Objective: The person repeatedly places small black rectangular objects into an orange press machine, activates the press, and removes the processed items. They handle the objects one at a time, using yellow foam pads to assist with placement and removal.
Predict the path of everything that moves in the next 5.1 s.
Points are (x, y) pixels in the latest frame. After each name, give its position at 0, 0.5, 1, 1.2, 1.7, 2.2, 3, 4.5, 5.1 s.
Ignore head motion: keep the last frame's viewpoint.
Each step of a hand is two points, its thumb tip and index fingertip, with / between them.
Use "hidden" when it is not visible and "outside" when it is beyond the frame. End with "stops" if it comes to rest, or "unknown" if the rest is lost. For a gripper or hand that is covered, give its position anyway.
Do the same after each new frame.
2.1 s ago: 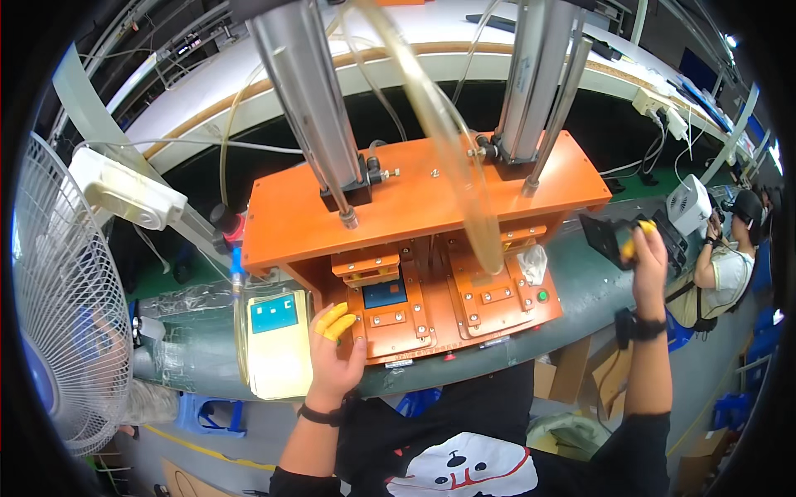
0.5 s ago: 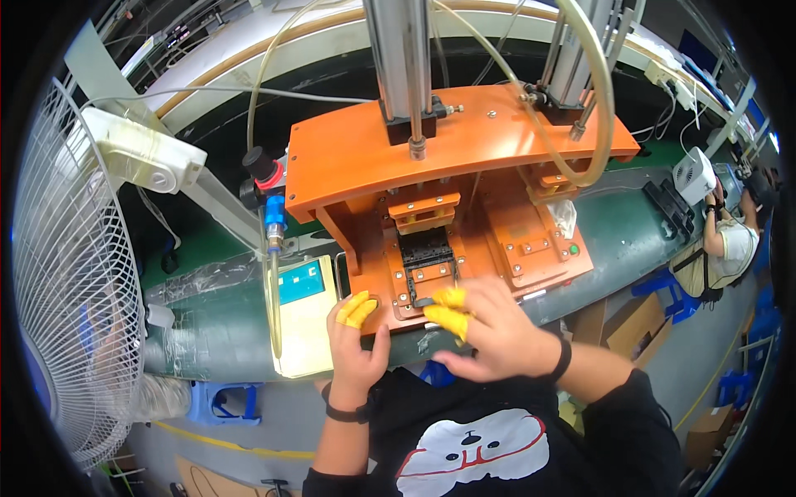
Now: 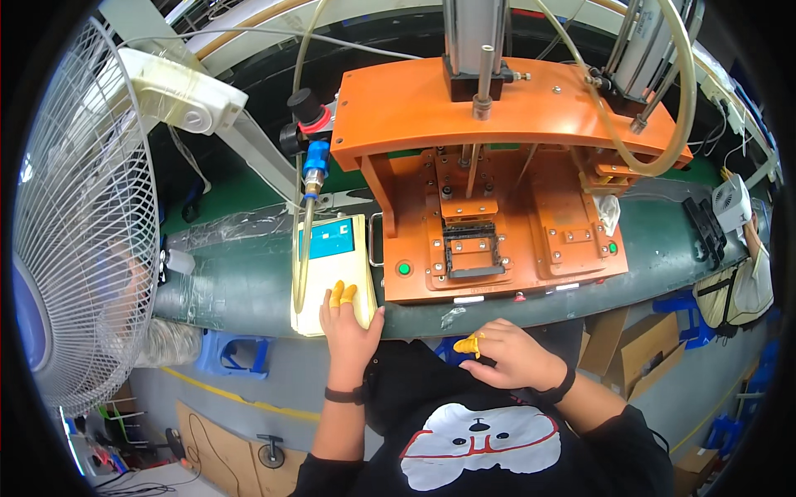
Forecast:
black plastic frame part: (473, 246) (473, 246) (473, 246) (473, 246) (473, 246) (473, 246) (473, 246) (655, 247) (649, 198)
pale yellow backing sheet: (332, 273) (333, 270) (338, 305) (367, 344) (413, 357) (477, 340) (575, 420) hidden hidden
blue adhesive film: (327, 239) (327, 239) (333, 275) (354, 317) (404, 334) (433, 339) (497, 348) (458, 221) (458, 221)
left hand: (373, 309)/(353, 291) (340, 300)/(337, 302) (356, 351)/(348, 342) (405, 387)/(399, 370) (418, 367)/(401, 344) (395, 355)/(392, 346) (469, 352)/(470, 337) (420, 183)/(414, 169) (420, 212)/(413, 191)
right hand: (465, 368)/(474, 355) (440, 363)/(443, 349) (383, 343)/(372, 335) (380, 328)/(373, 322) (411, 376)/(431, 362) (498, 347)/(511, 346) (606, 377)/(610, 375) (673, 304)/(669, 296) (660, 229)/(655, 228)

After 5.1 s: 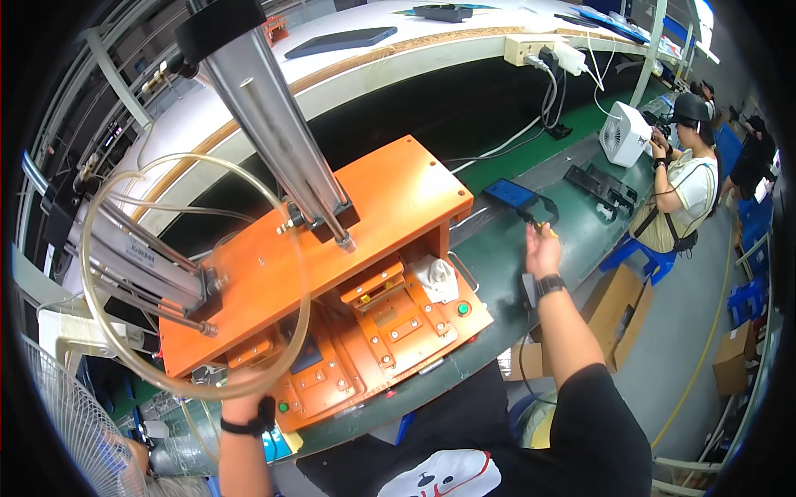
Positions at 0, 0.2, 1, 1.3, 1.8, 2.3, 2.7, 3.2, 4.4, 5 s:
black plastic frame part: (520, 200) (500, 178) hidden hidden hidden hidden hidden hidden (248, 452) (206, 431)
black plastic frame part: hidden hidden (476, 220) (543, 264) (318, 370) (311, 368) (317, 375) stops
left hand: (279, 356)/(269, 339) (299, 394)/(279, 366) (307, 402)/(288, 378) (313, 402)/(291, 378) (300, 403)/(284, 381) (259, 360)/(252, 350) (252, 328)/(250, 319) (248, 320)/(246, 317) (278, 494)/(275, 485) (223, 458)/(219, 451)
right hand: (547, 223)/(541, 224) (514, 189)/(510, 195) (493, 216)/(486, 209) (573, 267)/(564, 265) (368, 414)/(351, 410) (333, 404)/(314, 374) (329, 476)/(297, 454) (316, 458)/(294, 423) (338, 464)/(317, 446) (365, 436)/(352, 429)

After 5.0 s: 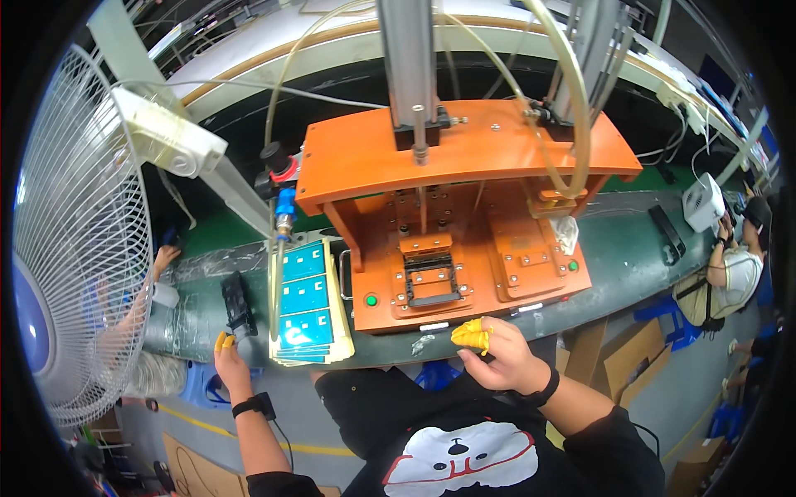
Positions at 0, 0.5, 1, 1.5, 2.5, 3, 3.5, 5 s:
black plastic frame part: (430, 276) (426, 264) (528, 319) (618, 213) (612, 229) (602, 242) stops
blue adhesive film: (305, 329) (305, 329) (305, 329) (305, 329) (305, 329) (305, 329) (314, 335) (425, 250)
left hand: (232, 347)/(231, 339) (236, 359)/(222, 350) (353, 342)/(353, 327) (389, 301)/(388, 280) (393, 305)/(389, 282) (325, 342)/(313, 332) (342, 346)/(328, 335) (385, 220)/(382, 206)
right hand: (461, 353)/(457, 339) (446, 310)/(449, 299) (626, 313)/(614, 298) (632, 244)/(626, 241) (637, 258)/(630, 253) (632, 256)/(629, 260) (373, 385)/(372, 369) (542, 350)/(540, 340)

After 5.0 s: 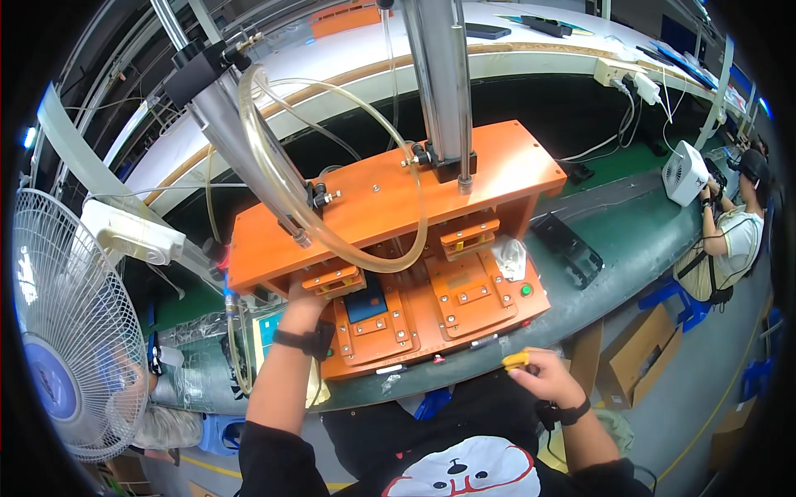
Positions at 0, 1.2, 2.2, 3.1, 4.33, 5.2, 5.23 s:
blue adhesive film: (282, 350) (282, 350) (282, 350) (282, 350) (286, 359) (217, 348) (208, 351)
left hand: (341, 271)/(337, 259) (339, 297)/(336, 291) (339, 324)/(332, 309) (326, 361)/(304, 348) (326, 374)/(306, 357) (196, 351)/(195, 348) (188, 356)/(188, 353)
right hand: (511, 376)/(509, 367) (585, 220)/(579, 222) (563, 220)/(564, 213) (383, 354)/(386, 350) (337, 399)/(337, 366) (341, 423)/(326, 404) (341, 423)/(325, 404)

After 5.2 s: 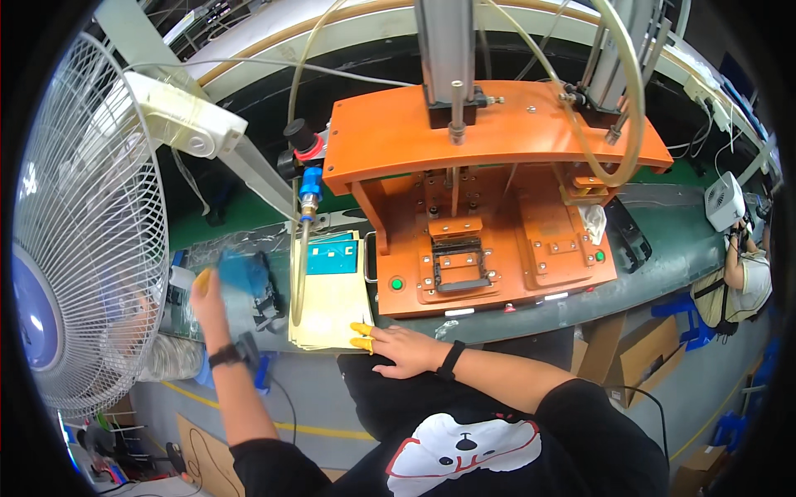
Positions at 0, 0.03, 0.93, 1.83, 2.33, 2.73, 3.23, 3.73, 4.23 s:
black plastic frame part: (458, 262) (458, 262) (535, 273) (623, 196) (615, 161) hidden hidden hidden hidden
black plastic frame part: hidden hidden hidden hidden hidden hidden (641, 226) (482, 273) (452, 251)
blue adhesive film: (243, 273) (231, 275) (442, 284) (442, 240) (442, 240) (442, 240) (442, 240) (442, 240) hidden
left hand: (217, 275)/(215, 272) (206, 280)/(205, 278) (418, 259)/(421, 237) (403, 208)/(403, 184) (412, 296)/(399, 263) (405, 300)/(382, 269) (423, 284)/(409, 257) (419, 272)/(408, 249) (416, 270)/(406, 248)
right hand: (379, 370)/(364, 348) (379, 371)/(364, 348) (587, 305)/(585, 286) (638, 220)/(631, 214) (596, 161)/(594, 161) (615, 167)/(614, 165) (662, 259)/(662, 253) (522, 362)/(522, 360) (450, 295)/(462, 266)

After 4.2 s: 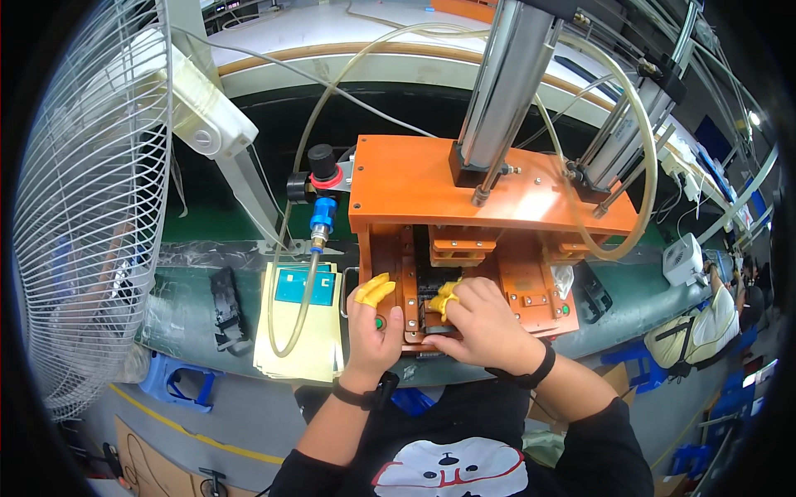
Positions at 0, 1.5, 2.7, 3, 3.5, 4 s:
pale yellow backing sheet: (301, 319) (301, 319) (334, 390) (361, 392) (529, 378) (534, 464)
blue adhesive film: (305, 286) (305, 286) (321, 360) (338, 378) (415, 399) (455, 394)
left hand: (399, 310)/(391, 287) (361, 362)/(345, 330) (362, 441)/(361, 429) (367, 409)/(355, 390) (372, 394)/(375, 385) (425, 392)/(429, 384)
right hand: (432, 337)/(447, 311) (424, 430)/(431, 416) (347, 381)/(340, 378) (371, 408)/(372, 405) (547, 388)/(543, 384) (549, 443)/(560, 440)

